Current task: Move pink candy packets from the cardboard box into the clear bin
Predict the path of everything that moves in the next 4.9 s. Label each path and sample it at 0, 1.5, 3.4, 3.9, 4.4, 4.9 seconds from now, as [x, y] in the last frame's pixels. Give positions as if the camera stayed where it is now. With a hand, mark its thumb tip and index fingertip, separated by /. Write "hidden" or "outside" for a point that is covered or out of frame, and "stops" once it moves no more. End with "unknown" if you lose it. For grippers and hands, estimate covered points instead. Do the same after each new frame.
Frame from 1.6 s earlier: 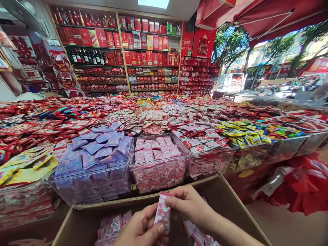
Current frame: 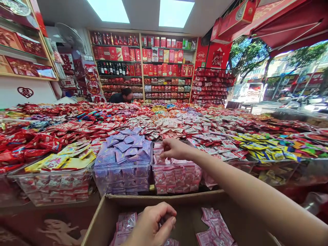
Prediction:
right hand: [162, 158]/[163, 152] [160, 159]/[163, 160] [173, 245]/outside unknown

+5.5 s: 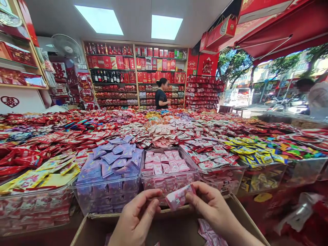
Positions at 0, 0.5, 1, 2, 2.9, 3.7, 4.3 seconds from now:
pink candy packet: [179, 197] [175, 159] [159, 163] [167, 152] [159, 163] [158, 164] [164, 156]
left hand: [158, 201]/[160, 191] [151, 169]/[157, 159] [148, 169]/[154, 167] [170, 158]/[170, 146] [154, 171]/[165, 154] [155, 171]/[167, 156] [166, 165]/[168, 149]
right hand: [186, 194]/[186, 199] [179, 157]/[176, 159] [163, 165]/[161, 167] [168, 145]/[169, 148] [165, 171]/[166, 166] [162, 169]/[164, 168] [165, 148]/[166, 151]

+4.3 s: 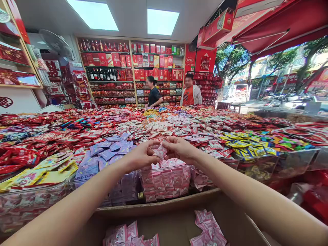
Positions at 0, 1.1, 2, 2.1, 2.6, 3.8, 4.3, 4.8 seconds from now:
pink candy packet: [160, 152] [162, 161] [154, 158] [153, 158] [154, 160] hidden hidden hidden
left hand: [162, 160]/[164, 145] [154, 166]/[164, 165] [151, 167]/[163, 153] [150, 167]/[163, 153] [151, 165]/[164, 156] unknown
right hand: [161, 143]/[162, 146] [161, 156]/[168, 157] [153, 168]/[159, 169] [153, 168]/[159, 169] [157, 167]/[160, 172] outside [165, 225]/[162, 222] [174, 222]/[168, 201]

